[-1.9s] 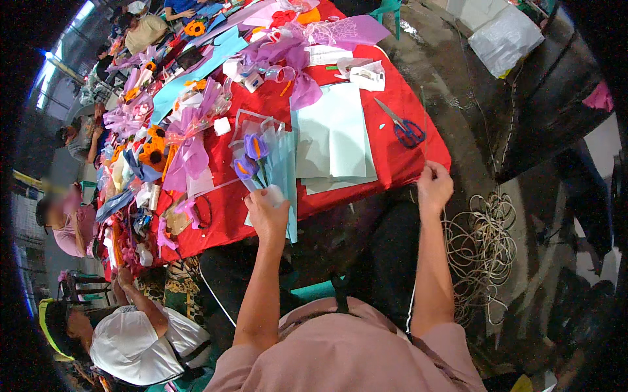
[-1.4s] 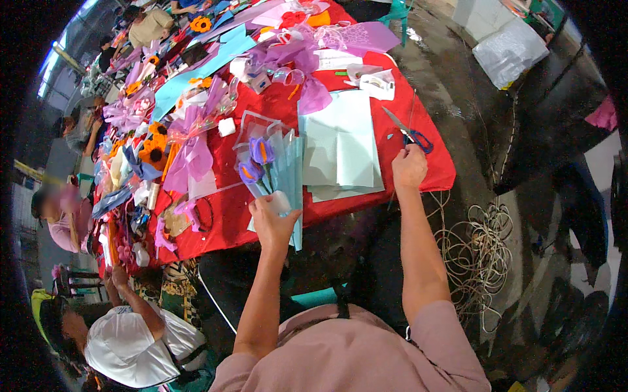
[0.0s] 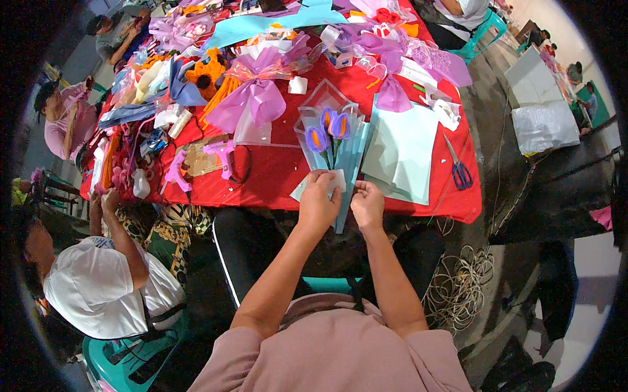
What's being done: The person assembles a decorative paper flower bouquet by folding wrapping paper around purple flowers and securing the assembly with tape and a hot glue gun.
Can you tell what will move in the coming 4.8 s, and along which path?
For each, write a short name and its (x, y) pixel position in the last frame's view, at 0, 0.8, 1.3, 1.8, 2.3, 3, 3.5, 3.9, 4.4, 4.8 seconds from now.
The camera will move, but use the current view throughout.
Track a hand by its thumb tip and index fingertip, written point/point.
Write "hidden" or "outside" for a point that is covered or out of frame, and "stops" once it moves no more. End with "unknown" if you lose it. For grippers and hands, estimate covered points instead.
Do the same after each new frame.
left hand: (336, 189)/(332, 176) (340, 189)/(335, 177) (339, 189)/(335, 177) (338, 189)/(334, 178) (338, 189)/(334, 178) (336, 188)/(331, 175) (331, 186)/(327, 175) (331, 185)/(328, 173) (324, 187)/(322, 178) (321, 174)/(323, 164)
right hand: (355, 194)/(354, 185) (351, 194)/(357, 175) (347, 193)/(355, 173) (347, 193)/(354, 172) (350, 194)/(356, 176) (341, 197)/(351, 177) (337, 195)/(349, 177) (340, 195)/(352, 176) (467, 159)/(465, 158) (466, 225)/(463, 226)

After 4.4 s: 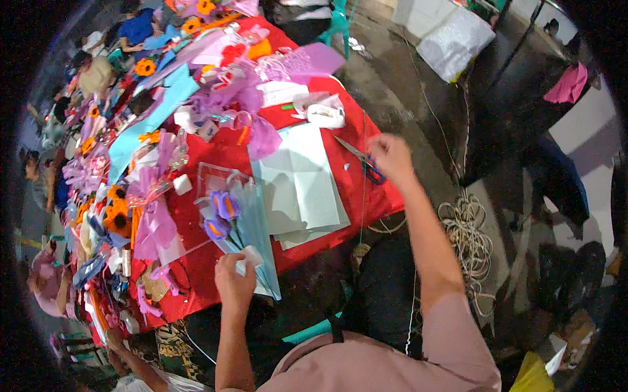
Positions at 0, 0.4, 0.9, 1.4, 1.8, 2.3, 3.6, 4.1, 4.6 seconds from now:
left hand: (247, 264)/(241, 258) (233, 260)/(228, 251) (245, 268)/(242, 259) (245, 289)/(239, 280) (252, 292)/(243, 283) (265, 288)/(263, 275) (300, 256)/(300, 249) (325, 175)/(318, 160) (311, 124)/(314, 103)
right hand: (371, 148)/(368, 147) (413, 206)/(411, 209) (407, 209)/(406, 206) (417, 195)/(415, 198) (386, 187)/(387, 192) (284, 290)/(286, 288) (405, 194)/(412, 199) (406, 200)/(404, 206) (396, 137)/(396, 138)

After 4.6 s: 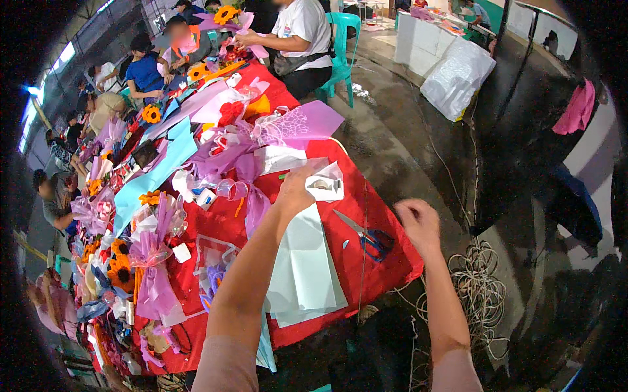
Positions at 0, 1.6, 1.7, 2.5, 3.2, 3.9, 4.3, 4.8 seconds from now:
left hand: (311, 193)/(313, 170) (346, 205)/(344, 197) (352, 215)/(349, 208) (349, 222)/(350, 211) (321, 194)/(319, 176) (318, 194)/(319, 182) stops
right hand: (400, 208)/(400, 208) (368, 220)/(374, 221) (367, 220)/(373, 220) (370, 207)/(379, 213) (340, 181)/(344, 180) (331, 178)/(333, 175) (339, 180)/(342, 182) (326, 157)/(338, 182)

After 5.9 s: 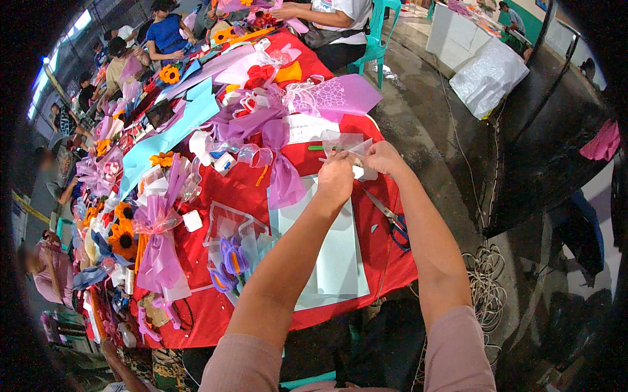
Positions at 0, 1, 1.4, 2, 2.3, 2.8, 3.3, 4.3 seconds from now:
strip of clear tape: hidden (392, 165) (390, 168) (400, 193) (412, 211) (300, 318) (290, 355) (285, 370)
left hand: (350, 173)/(352, 157) (347, 170)/(358, 154) (367, 186)/(375, 160) (365, 188)/(373, 158) (357, 173)/(362, 137) (278, 323)/(283, 306) (270, 368)/(273, 359) (275, 366)/(278, 354)
right hand: (365, 163)/(369, 164) (409, 165)/(414, 165) (404, 171)/(406, 174) (410, 192)/(411, 198) (419, 210)/(423, 214) (317, 325)/(323, 325) (307, 347)/(314, 343) (295, 380)/(290, 378)

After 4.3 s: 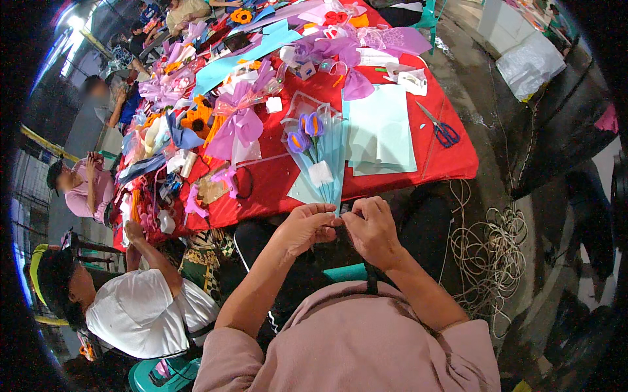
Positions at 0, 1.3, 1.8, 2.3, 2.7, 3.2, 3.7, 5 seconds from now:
strip of clear tape: (341, 218) (379, 187) (349, 173) (342, 176) (339, 174) (337, 172) (338, 173) (354, 170)
left hand: (332, 213)/(334, 210) (337, 179)/(324, 166) (331, 178)/(322, 170) (333, 179)/(325, 170) stops
right hand: (350, 224)/(347, 217) (384, 178)/(383, 182) (355, 168)/(352, 172) (352, 166)/(345, 169) (352, 162)/(346, 164) (348, 160)/(342, 163) (351, 160)/(345, 163) (355, 168)/(357, 169)

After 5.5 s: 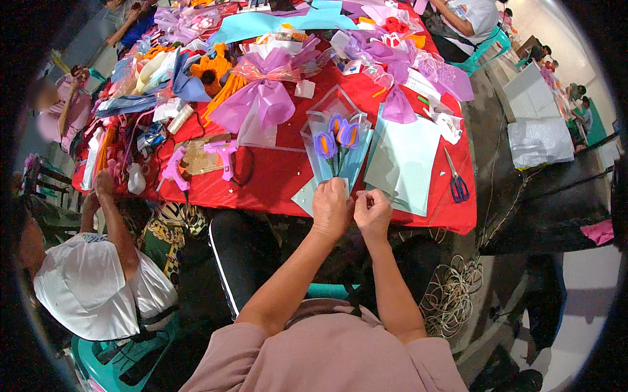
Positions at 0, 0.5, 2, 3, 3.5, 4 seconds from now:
strip of clear tape: (356, 196) (355, 195) (355, 193) (352, 193) (354, 192) (346, 186)
left hand: (348, 199)/(342, 187) (350, 197)/(343, 184) (346, 199)/(342, 187) (349, 199)/(344, 186) (349, 194)/(344, 190) (344, 200)/(334, 173)

